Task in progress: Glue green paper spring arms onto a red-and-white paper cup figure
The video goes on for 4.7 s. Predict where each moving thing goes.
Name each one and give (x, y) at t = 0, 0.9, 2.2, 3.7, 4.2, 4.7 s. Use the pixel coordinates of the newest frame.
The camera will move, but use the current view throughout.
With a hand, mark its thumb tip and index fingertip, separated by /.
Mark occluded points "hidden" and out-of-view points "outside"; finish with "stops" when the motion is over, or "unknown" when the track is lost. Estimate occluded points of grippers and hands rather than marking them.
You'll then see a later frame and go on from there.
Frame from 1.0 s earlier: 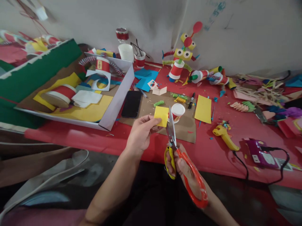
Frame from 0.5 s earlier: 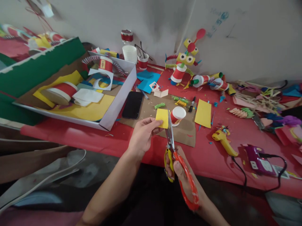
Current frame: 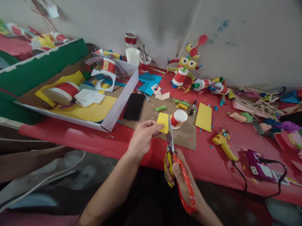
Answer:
yellow paper cutout: (163, 122) (163, 123) (163, 124) (161, 131) (160, 133) (160, 133)
left hand: (165, 125)/(160, 128) (168, 127)/(165, 129) (167, 128)/(162, 131) (164, 131)/(157, 135) (162, 135)/(158, 135) (161, 135)/(160, 136)

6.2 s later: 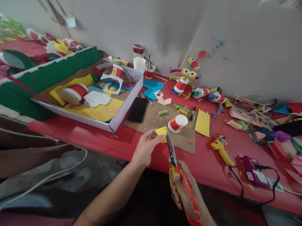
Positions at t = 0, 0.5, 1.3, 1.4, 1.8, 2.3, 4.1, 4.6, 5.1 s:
scissors with orange and yellow handles: (173, 161) (173, 161) (173, 163) (173, 163) (174, 164) (184, 138) hidden hidden hidden
yellow paper cutout: (161, 132) (161, 133) (160, 128) (160, 128) (161, 129) (167, 142) (162, 138) stops
left hand: (165, 134)/(164, 133) (163, 133)/(161, 135) (160, 130)/(158, 131) (160, 129)/(158, 131) (161, 130)/(159, 132) (167, 143)/(166, 145) (162, 136)/(157, 139) stops
right hand: (175, 171)/(169, 164) (172, 170)/(169, 165) (173, 172)/(169, 166) (173, 172)/(169, 166) (174, 174)/(169, 169) (176, 150)/(176, 143) unknown

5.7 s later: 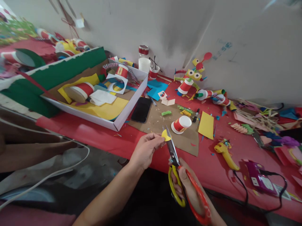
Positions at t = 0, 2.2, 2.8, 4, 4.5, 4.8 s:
scissors with orange and yellow handles: (174, 160) (175, 164) (175, 161) (183, 156) (210, 128) (209, 122)
yellow paper cutout: (166, 136) (163, 141) (167, 139) (168, 138) (156, 121) (159, 111)
left hand: (166, 138)/(163, 140) (164, 142)/(156, 145) (167, 141)/(165, 141) (169, 142)/(165, 144) (157, 124)/(153, 126) (161, 112)/(158, 116)
right hand: (179, 166)/(174, 175) (183, 172)/(174, 173) (184, 168)/(174, 177) (185, 165)/(177, 166) (208, 129)/(213, 127) (206, 122)/(209, 123)

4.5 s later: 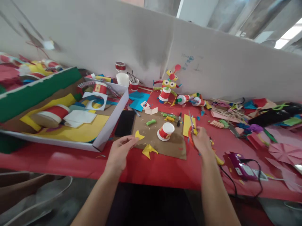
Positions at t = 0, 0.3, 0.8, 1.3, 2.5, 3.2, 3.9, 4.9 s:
scissors with orange and yellow handles: (193, 130) (192, 125) (192, 125) (192, 125) (192, 125) (192, 126) (177, 112) (157, 127)
yellow paper cutout: (139, 135) (142, 124) (151, 115) (155, 118) (162, 122) (159, 119) (147, 111) (150, 114)
left hand: (141, 137)/(137, 140) (143, 125)/(141, 129) (152, 116)/(150, 118) (155, 119)/(154, 121) (163, 124)/(161, 126) (159, 120)/(157, 121) (149, 112)/(147, 113) (151, 114)/(150, 116)
right hand: (191, 131)/(195, 128) (189, 125)/(193, 125) (171, 127)/(174, 116) (167, 128)/(173, 116) (163, 126)/(164, 130) (193, 131)/(195, 129) (170, 129)/(171, 128) (161, 135)/(156, 131)

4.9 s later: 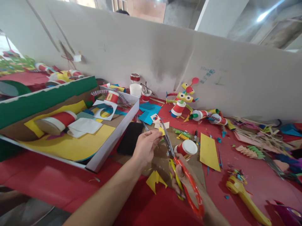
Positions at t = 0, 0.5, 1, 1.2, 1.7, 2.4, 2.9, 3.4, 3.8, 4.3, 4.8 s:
scissors with orange and yellow handles: (171, 153) (171, 153) (172, 153) (171, 153) (176, 153) (213, 148) (226, 153) stops
yellow paper cutout: (162, 131) (162, 131) (162, 132) (161, 131) (162, 130) (172, 138) (175, 144) (174, 165) stops
yellow paper cutout: hidden hidden hidden hidden hidden hidden hidden (192, 162) (194, 163) (181, 156) (183, 153)
green paper spring: (162, 140) (162, 140) (162, 140) (162, 140) (162, 140) (162, 140) (162, 140) (162, 140) (162, 140) (161, 130) (167, 130)
left hand: (164, 132)/(161, 133) (163, 132)/(161, 133) (162, 132)/(161, 133) (161, 132)/(161, 132) (161, 131)/(160, 131) (173, 141)/(170, 142) (174, 149)/(172, 146) (174, 162)/(173, 160) (160, 145)/(162, 138) (157, 135)/(159, 130) (167, 136)/(166, 132)
right hand: (175, 165)/(168, 154) (175, 165)/(168, 156) (174, 166)/(168, 157) (173, 167)/(168, 156) (175, 160)/(169, 156) (208, 151)/(212, 151) (195, 147)/(194, 140) (191, 155)/(190, 159) (194, 156)/(192, 152) (183, 151)/(180, 150) (185, 152)/(179, 147)

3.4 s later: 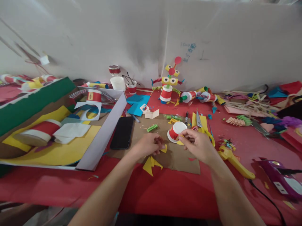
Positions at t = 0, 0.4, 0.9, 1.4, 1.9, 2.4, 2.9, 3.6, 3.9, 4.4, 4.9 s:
yellow paper cutout: (180, 143) (183, 143) (170, 139) (172, 137) (175, 135) (176, 131) (178, 129) stops
green paper spring: (152, 128) (152, 128) (149, 120) (153, 118) (153, 118) (156, 121) (158, 126) (150, 124) (151, 122) (150, 121) (151, 124)
left hand: (165, 146)/(165, 144) (152, 133)/(152, 127) (146, 125)/(147, 120) (154, 123)/(153, 121) (154, 125)/(153, 121) (157, 128)/(154, 123) (162, 135)/(163, 123) (154, 124)/(155, 122) (153, 123)/(156, 119) (151, 123)/(151, 118) (156, 129)/(153, 121)
right hand: (179, 137)/(179, 141) (182, 136)/(181, 133) (171, 135)/(169, 134) (174, 135)/(168, 132) (178, 131)/(176, 130) (178, 130)/(178, 129) (181, 129)/(183, 123) (179, 130)/(180, 129) (178, 130)/(179, 129) (179, 131)/(180, 127) (178, 130)/(180, 124)

